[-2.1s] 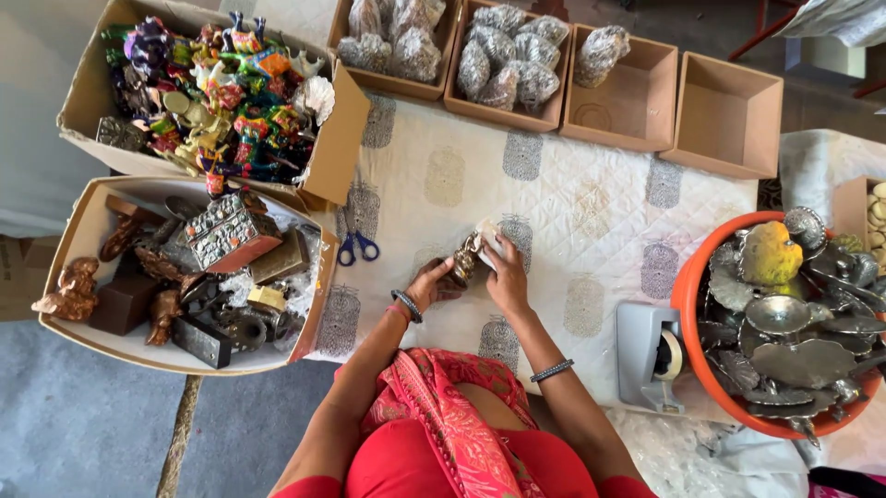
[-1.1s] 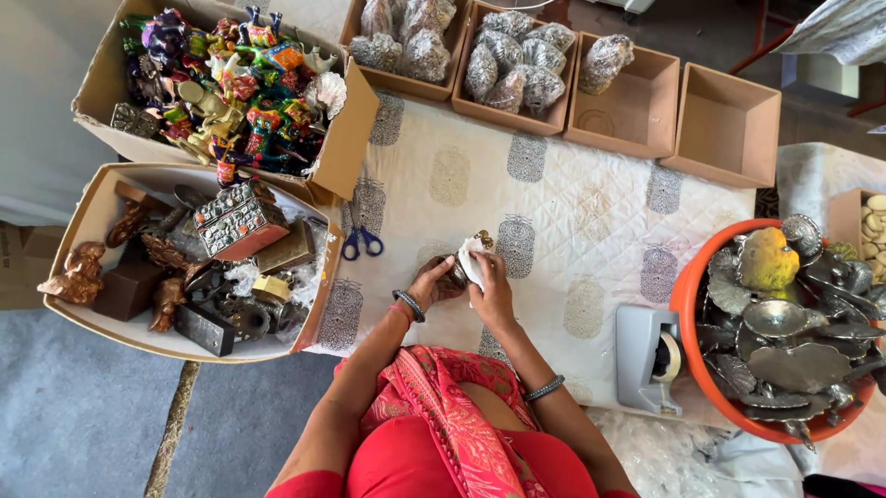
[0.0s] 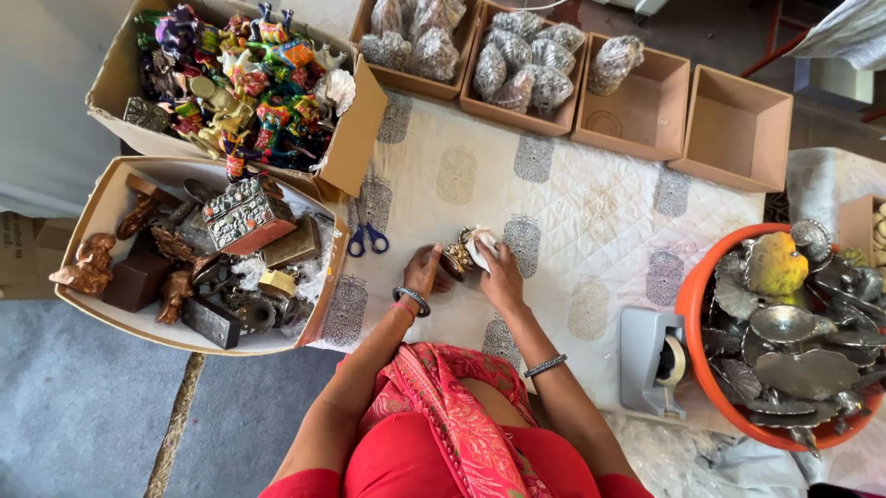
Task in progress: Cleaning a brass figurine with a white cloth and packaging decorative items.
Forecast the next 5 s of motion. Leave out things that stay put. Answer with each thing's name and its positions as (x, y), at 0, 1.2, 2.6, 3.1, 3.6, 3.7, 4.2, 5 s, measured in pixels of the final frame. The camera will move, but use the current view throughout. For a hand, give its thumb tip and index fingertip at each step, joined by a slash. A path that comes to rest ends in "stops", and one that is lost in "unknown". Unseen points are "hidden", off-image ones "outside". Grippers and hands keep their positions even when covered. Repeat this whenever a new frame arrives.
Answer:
white cloth: (480, 245) (478, 294) (458, 244) (483, 278) (479, 258) (483, 262) (490, 247) (489, 261)
left hand: (438, 246)/(439, 250) (450, 257)/(445, 252) stops
right hand: (487, 274)/(477, 239) (490, 312)/(476, 291) (472, 254)/(461, 241) (491, 291)/(486, 273) (488, 280)/(477, 253) (496, 282)/(484, 257) (505, 257)/(483, 244) (492, 281)/(492, 254)

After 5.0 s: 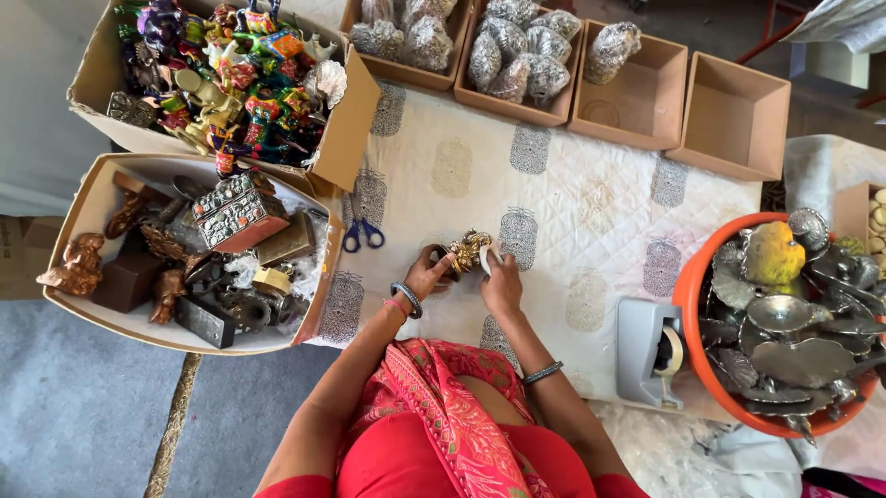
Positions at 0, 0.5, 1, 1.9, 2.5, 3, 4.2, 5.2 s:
brass figurine: (465, 253) (460, 258) (469, 252) (478, 241) (474, 228) stops
white cloth: (489, 257) (469, 248) (504, 272) (511, 245) (505, 225) (498, 235) (486, 244) (479, 241)
left hand: (452, 255)/(444, 249) (448, 253)/(449, 258) (443, 248)/(440, 241) (480, 257)/(450, 235) (478, 254)/(469, 225) (480, 259)/(459, 225) stops
right hand: (491, 278)/(491, 251) (478, 282)/(466, 249) (508, 302)/(499, 281) (514, 255)/(519, 235) (506, 248)/(507, 221) (488, 267)/(487, 236) (490, 264)/(489, 238) (486, 253)/(482, 235)

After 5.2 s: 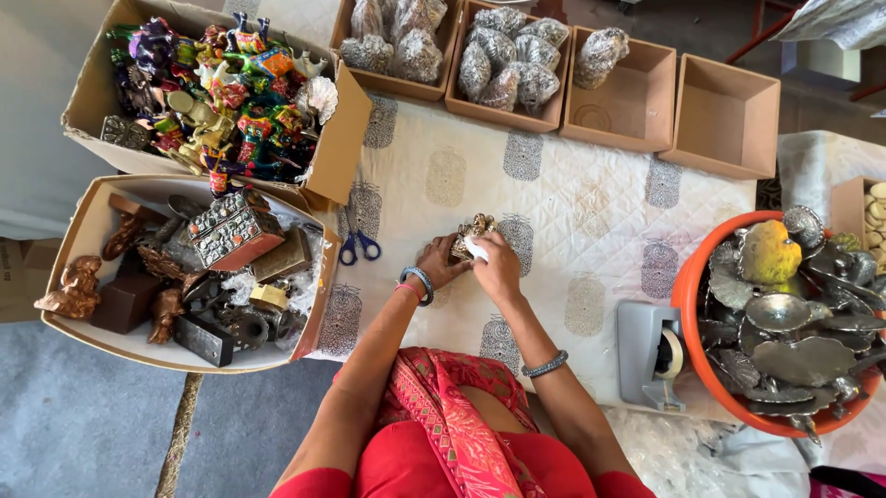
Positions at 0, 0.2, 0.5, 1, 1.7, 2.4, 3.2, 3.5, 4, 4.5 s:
brass figurine: (471, 238) (471, 237) (475, 237) (466, 241) (466, 239) (450, 232) stops
white cloth: (476, 246) (463, 237) (467, 253) (479, 285) (479, 263) (462, 234) (464, 233) (469, 242) (474, 212) (463, 263)
left hand: (473, 265)/(454, 232) (467, 264)/(454, 238) (467, 270)/(458, 233) (463, 262)/(449, 234) (460, 260)/(450, 236) (434, 236)/(433, 223) (444, 245)/(431, 231) stops
right hand: (484, 257)/(479, 239) (466, 253)/(457, 231) (474, 273)/(463, 253) (486, 297)/(479, 275) (485, 268)/(477, 251) (465, 265)/(455, 233) (471, 250)/(467, 226) (474, 252)/(468, 232) (479, 231)/(480, 206) (465, 280)/(466, 246)

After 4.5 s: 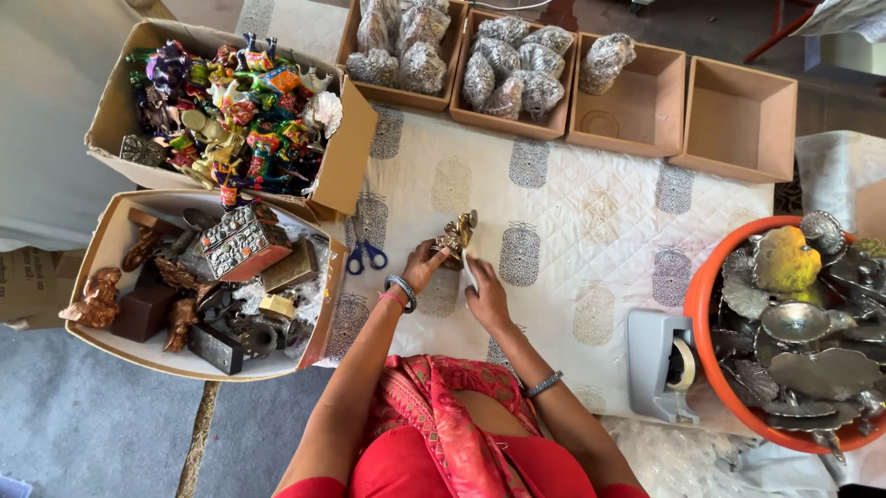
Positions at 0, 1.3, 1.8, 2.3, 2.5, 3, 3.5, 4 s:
brass figurine: (455, 238) (467, 246) (472, 247) (466, 248) stops
white cloth: (469, 270) (472, 245) (484, 293) (477, 250) (486, 277) (478, 240) (505, 234) (481, 233)
left hand: (449, 250)/(438, 240) (460, 253)/(456, 256) (460, 253)/(455, 256) (462, 254)/(453, 256) stops
right hand: (472, 287)/(472, 252) (482, 267)/(471, 247) (493, 312)/(482, 290) (483, 267)/(477, 246) (490, 287)/(487, 268) (491, 262)/(481, 236) (508, 246)/(503, 227) (489, 248)/(477, 242)

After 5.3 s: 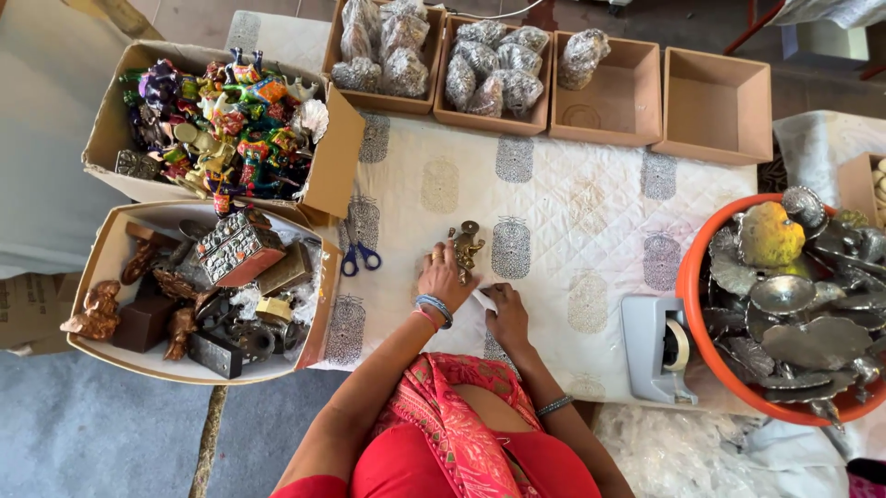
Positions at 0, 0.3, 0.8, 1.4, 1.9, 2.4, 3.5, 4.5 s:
white cloth: (485, 297) (497, 297) (478, 256) (507, 248) (483, 253) (471, 241) stops
left hand: (480, 276)/(446, 239) (474, 271)/(449, 248) (476, 281)/(461, 257) (468, 285)/(451, 254) (465, 283)/(451, 257) (460, 282)/(446, 258) (443, 266)/(438, 249) (438, 263)/(435, 249)
right hand: (490, 312)/(482, 291) (496, 305)/(497, 285) (483, 277)/(473, 257) (505, 267)/(510, 242) (477, 286)/(469, 264) (477, 260)/(470, 232) (481, 256)/(471, 230) (481, 257)/(480, 227)

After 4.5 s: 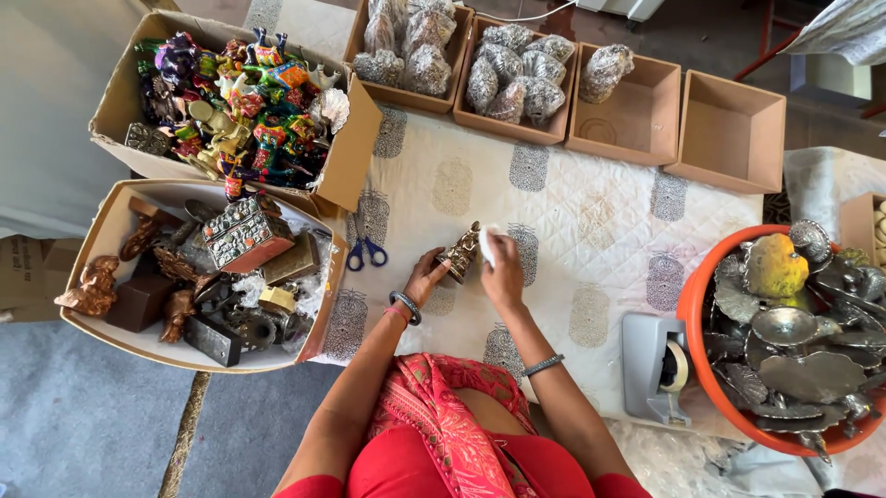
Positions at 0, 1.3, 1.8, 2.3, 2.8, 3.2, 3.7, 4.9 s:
white cloth: (489, 245) (477, 278) (475, 264) (475, 254) (473, 292) (464, 262) (478, 289) (454, 252)
right hand: (492, 260)/(494, 230) (478, 293)/(479, 267) (478, 282)/(480, 255) (483, 273)/(477, 247) (472, 310)/(468, 284) (467, 288)/(458, 257) (480, 301)/(474, 285) (464, 272)/(448, 254)

